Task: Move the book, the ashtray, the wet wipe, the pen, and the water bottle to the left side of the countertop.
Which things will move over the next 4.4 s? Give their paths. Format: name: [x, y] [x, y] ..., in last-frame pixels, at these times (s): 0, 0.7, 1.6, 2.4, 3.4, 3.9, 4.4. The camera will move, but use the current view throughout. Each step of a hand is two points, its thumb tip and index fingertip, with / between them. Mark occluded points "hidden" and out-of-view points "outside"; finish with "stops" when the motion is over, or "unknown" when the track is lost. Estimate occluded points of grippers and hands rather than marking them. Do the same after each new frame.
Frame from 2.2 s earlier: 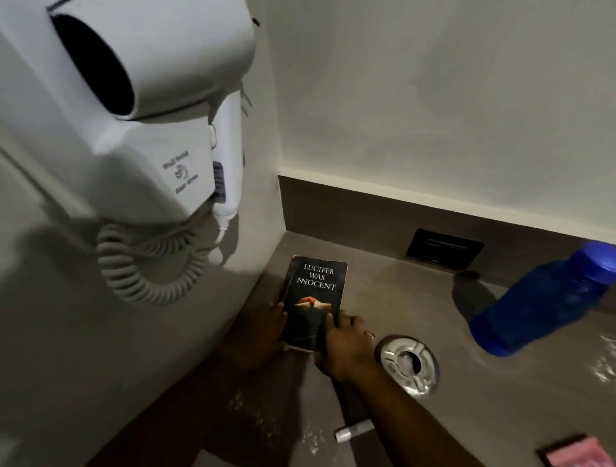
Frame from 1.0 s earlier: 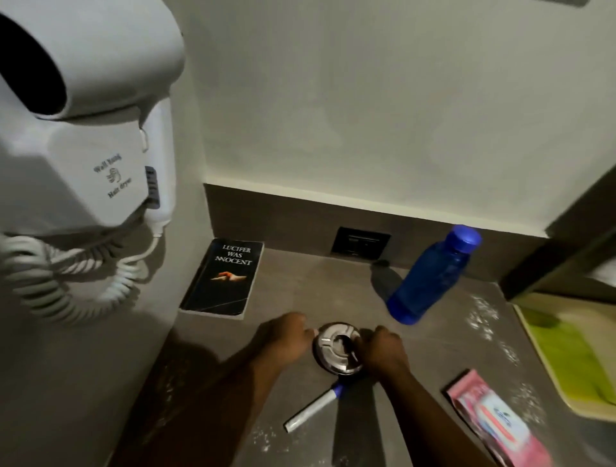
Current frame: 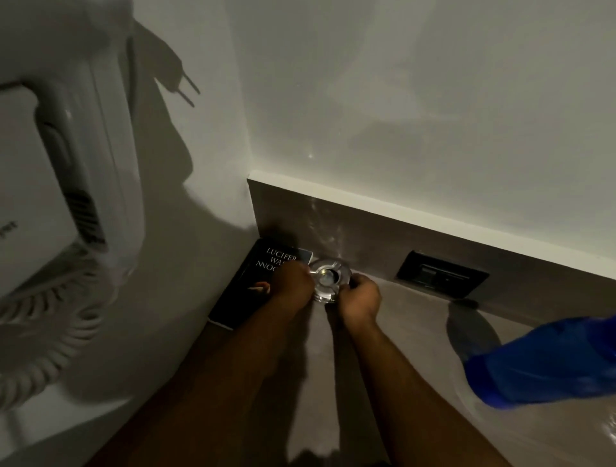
pink wet wipes pack: outside outside [322, 279] [272, 253] stops
white pen with blue cap: outside outside [251, 311] [240, 283] [233, 297] stops
blue water bottle: [549, 364] [549, 364] [549, 364] [549, 364] [565, 369] [423, 315] [309, 280]
left hand: [305, 277]/[310, 278] outside [251, 331]/[240, 319] [236, 302]/[233, 296] [549, 425]/[506, 340] [435, 365]/[398, 298] [331, 319]/[298, 267]
right hand: [347, 284]/[342, 281] outside/[533, 452] [317, 313]/[342, 272] [267, 270]/[278, 245] [584, 340]/outside [423, 274]/[462, 255] [286, 252]/[316, 232]

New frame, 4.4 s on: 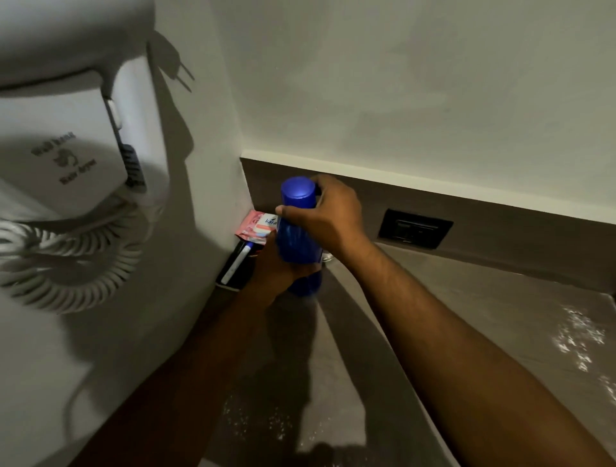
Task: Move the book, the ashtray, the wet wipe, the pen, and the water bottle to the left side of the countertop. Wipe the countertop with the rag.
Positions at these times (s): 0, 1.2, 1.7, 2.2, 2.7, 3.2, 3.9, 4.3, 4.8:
yellow-green rag: outside outside outside outside outside [450, 462] outside outside outside
left hand: [321, 268]/[291, 230] outside/[584, 420] outside outside outside [384, 424]/[380, 395] [388, 368]/[382, 331] stops
right hand: [277, 209]/[301, 191] outside outside outside outside outside outside/[501, 440] outside outside/[465, 417]

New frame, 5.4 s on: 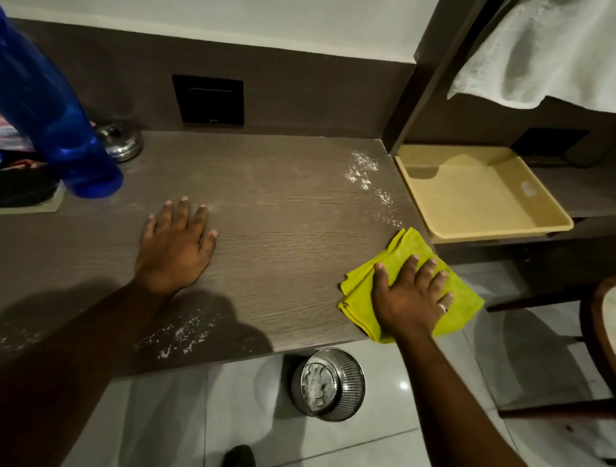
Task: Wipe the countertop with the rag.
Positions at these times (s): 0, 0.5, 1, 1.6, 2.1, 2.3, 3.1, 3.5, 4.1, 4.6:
yellow-green rag: [409, 287] [353, 284] [394, 285] [332, 238] [379, 251] [298, 235] [310, 189] [365, 168] [374, 243] [341, 228]
right hand: [382, 266]/[417, 259] [321, 278]/[338, 243] [363, 261]/[401, 253] [301, 237]/[314, 203] [341, 228]/[382, 221] [263, 219]/[299, 201] [284, 187]/[284, 164] [348, 164]/[354, 147] [352, 233]/[366, 207] [310, 218]/[329, 193]

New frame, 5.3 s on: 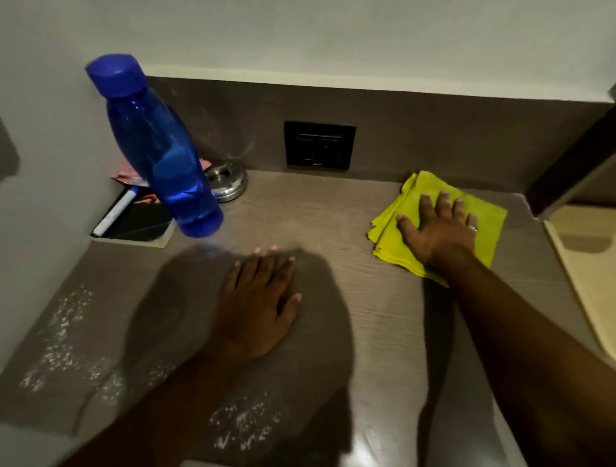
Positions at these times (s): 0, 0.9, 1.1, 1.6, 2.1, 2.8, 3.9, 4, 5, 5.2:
yellow-green rag: [437, 228] [478, 287] [395, 297] [394, 361] [371, 354] [82, 328] [323, 390] [327, 381] [184, 356] [318, 385]
left hand: [297, 294]/[292, 254] [293, 295]/[289, 257] [294, 296]/[290, 260] [305, 295]/[293, 263] [410, 384]/[405, 327] [114, 329]/[124, 287] [382, 432]/[359, 364] [387, 423]/[367, 355] [245, 355]/[205, 311] [373, 428]/[340, 356]
right hand: [401, 217]/[429, 197] [438, 263]/[480, 253] [351, 285]/[385, 256] [491, 358]/[501, 329] [476, 365]/[499, 343] [358, 345]/[381, 344] [463, 379]/[493, 351] stops

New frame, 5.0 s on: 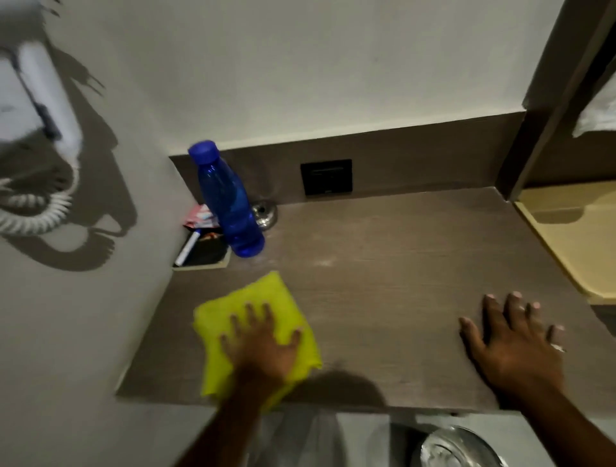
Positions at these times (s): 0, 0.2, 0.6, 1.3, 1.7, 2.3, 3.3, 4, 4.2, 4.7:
yellow-green rag: [255, 339] [359, 347] [228, 337] [244, 336] [318, 256] [460, 212] [477, 209] [404, 305] [408, 312] [485, 313]
left hand: [301, 328]/[266, 304] [406, 364]/[372, 322] [266, 347]/[249, 309] [290, 334]/[259, 304] [362, 252]/[329, 233] [508, 221]/[483, 195] [535, 219]/[495, 193] [456, 332]/[428, 281] [409, 305]/[377, 274] [446, 303]/[451, 278]
right hand: [468, 319]/[492, 297] [469, 320]/[494, 299] [470, 323]/[495, 299] [468, 320]/[494, 295] [479, 300]/[498, 274] [468, 308]/[491, 286] [473, 298]/[498, 270] [481, 300]/[499, 280] [454, 300]/[465, 308] [538, 285]/[527, 282]

